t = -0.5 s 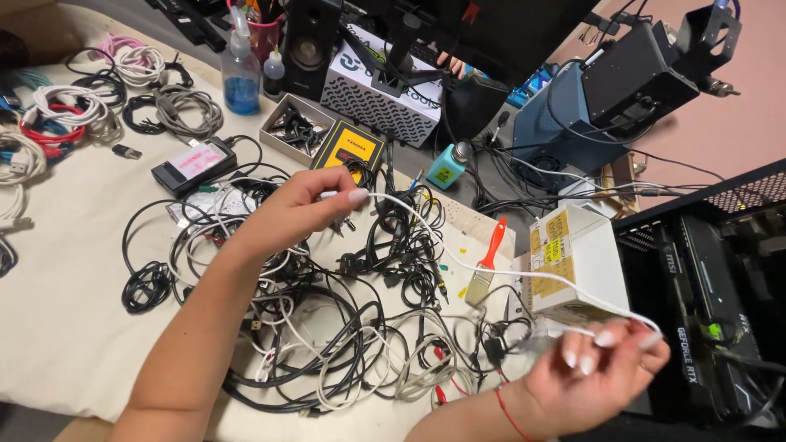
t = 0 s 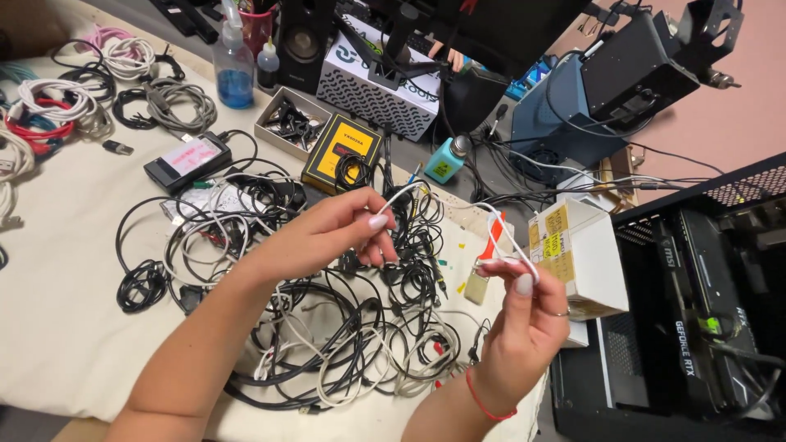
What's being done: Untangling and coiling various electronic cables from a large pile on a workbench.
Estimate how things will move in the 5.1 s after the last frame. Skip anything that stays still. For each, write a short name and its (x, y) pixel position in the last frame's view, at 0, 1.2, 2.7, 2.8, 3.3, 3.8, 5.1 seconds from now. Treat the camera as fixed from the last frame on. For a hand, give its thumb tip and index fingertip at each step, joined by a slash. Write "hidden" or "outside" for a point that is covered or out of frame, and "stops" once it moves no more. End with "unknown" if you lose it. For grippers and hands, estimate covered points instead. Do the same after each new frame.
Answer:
thin white charging cable: (464, 206) (409, 275) (416, 294) (411, 279) (414, 267) (409, 244) (402, 253)
left hand: (380, 219)/(386, 231) (393, 273)/(404, 270) (390, 296)/(386, 319) (385, 283)/(386, 308) (394, 265)/(416, 272) (396, 232)/(402, 228) (391, 252)/(378, 241)
right hand: (525, 284)/(516, 270) (425, 293)/(424, 300) (444, 291)/(445, 286) (441, 283)/(435, 273) (435, 270)/(434, 262) (427, 254)/(408, 254) (413, 269)/(407, 290)

